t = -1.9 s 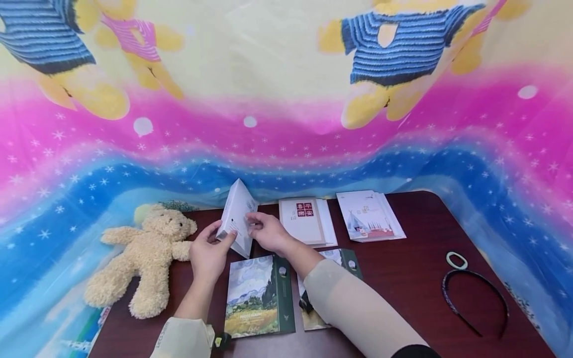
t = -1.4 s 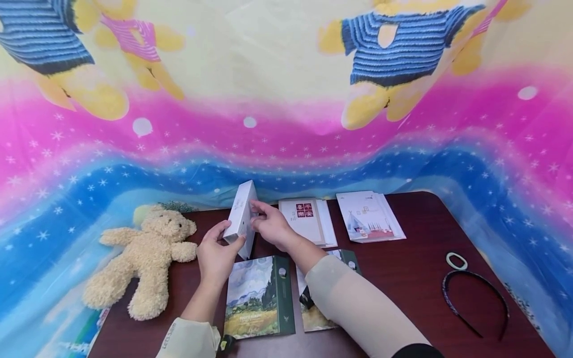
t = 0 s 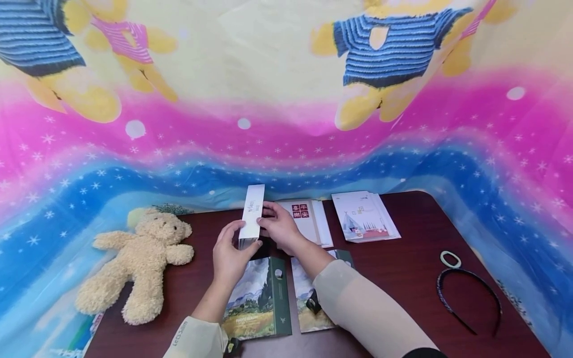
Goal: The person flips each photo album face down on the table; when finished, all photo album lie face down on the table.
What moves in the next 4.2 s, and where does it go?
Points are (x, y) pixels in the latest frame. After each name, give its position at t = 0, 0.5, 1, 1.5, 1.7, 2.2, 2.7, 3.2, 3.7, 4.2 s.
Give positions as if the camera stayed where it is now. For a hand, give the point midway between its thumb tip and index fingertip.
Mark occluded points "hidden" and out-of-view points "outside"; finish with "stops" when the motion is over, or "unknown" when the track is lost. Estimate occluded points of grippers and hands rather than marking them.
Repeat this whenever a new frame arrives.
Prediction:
white photo album: (252, 217) (254, 219) (250, 221) (245, 223) (243, 224) (238, 226) (232, 228) stops
left hand: (255, 234) (255, 234) (253, 237) (252, 241) (250, 243) (247, 244) (245, 247) (240, 249) stops
right hand: (261, 212) (265, 215) (265, 220) (263, 225) (262, 227) (258, 230) (256, 236) (256, 240) (256, 244) (262, 240)

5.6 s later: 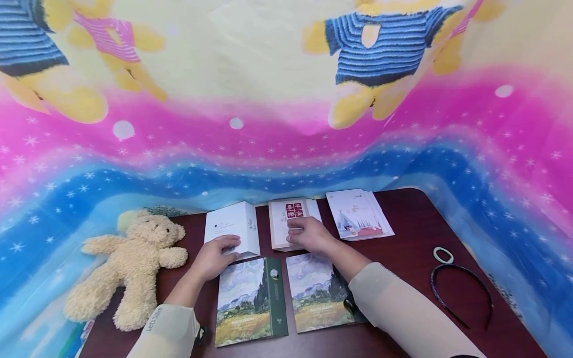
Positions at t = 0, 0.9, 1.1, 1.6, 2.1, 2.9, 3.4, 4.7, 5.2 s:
beige photo album with red characters: (295, 224) (295, 224) (295, 224) (295, 224) (295, 224) (294, 223) (292, 221) (288, 217) (284, 216)
left hand: (242, 249) (265, 234) (268, 231) (272, 230) (277, 232) (278, 231) (276, 228) (278, 222) (279, 219)
right hand: (291, 231) (308, 228) (311, 227) (316, 229) (318, 230) (318, 231) (315, 232) (303, 233) (298, 233)

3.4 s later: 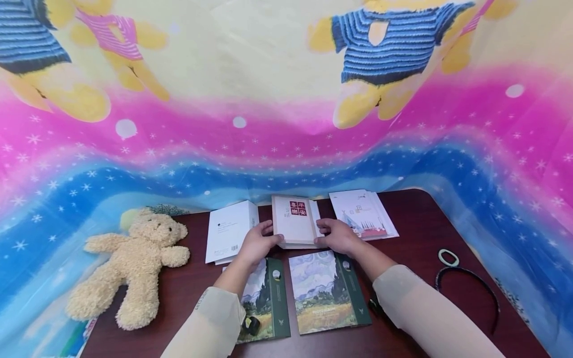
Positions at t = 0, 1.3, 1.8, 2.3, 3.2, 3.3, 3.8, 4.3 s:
beige photo album with red characters: (295, 221) (291, 218) (287, 216) (284, 216) (279, 215) (279, 215) (284, 214) (290, 214)
left hand: (279, 228) (281, 223) (282, 220) (284, 218) (284, 216) (284, 216) (287, 217) (294, 220)
right hand: (318, 232) (306, 233) (301, 234) (296, 235) (289, 227) (289, 224) (295, 208) (299, 204)

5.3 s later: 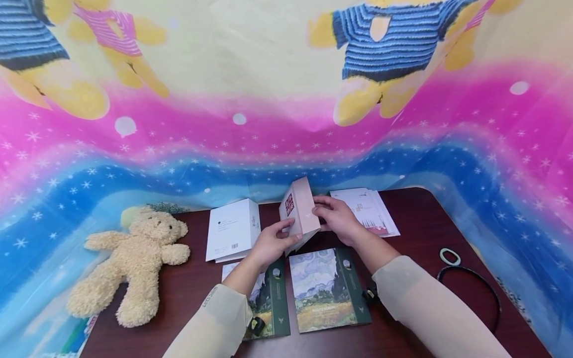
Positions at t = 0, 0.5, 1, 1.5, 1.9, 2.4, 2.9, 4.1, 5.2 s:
beige photo album with red characters: (298, 214) (302, 215) (303, 218) (299, 220) (295, 221) (290, 222) stops
left hand: (301, 227) (304, 234) (300, 237) (297, 234) (294, 233) (291, 233) (292, 234) (317, 224) (343, 228)
right hand: (314, 204) (323, 208) (328, 214) (325, 217) (323, 222) (319, 229) (318, 226) (336, 217) (374, 213)

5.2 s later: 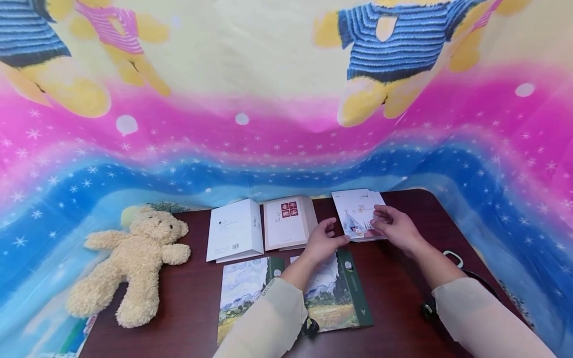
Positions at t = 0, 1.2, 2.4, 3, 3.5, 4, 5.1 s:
pale pink illustrated photo album: (364, 215) (363, 215) (361, 213) (360, 211) (358, 210) (354, 209) (343, 206)
left hand: (346, 229) (353, 227) (353, 225) (352, 224) (353, 219) (351, 216) (352, 211)
right hand: (377, 214) (383, 216) (380, 220) (377, 222) (373, 221) (368, 220) (353, 218)

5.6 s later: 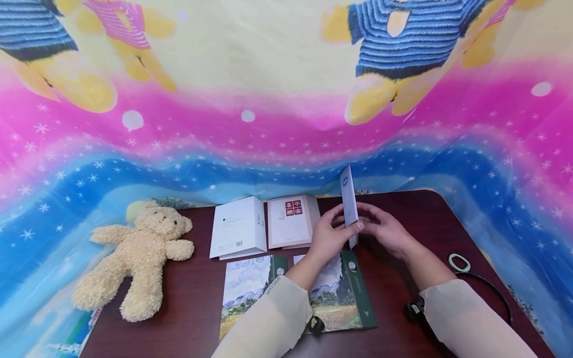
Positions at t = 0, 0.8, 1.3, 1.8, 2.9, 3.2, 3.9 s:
pale pink illustrated photo album: (350, 205) (358, 201) (361, 202) (365, 203) (364, 209) (361, 212) (355, 213)
left hand: (356, 213) (366, 217) (371, 220) (373, 223) (369, 230) (367, 231) (362, 230)
right hand: (358, 213) (372, 198) (377, 198) (384, 199) (394, 207) (394, 209) (388, 215)

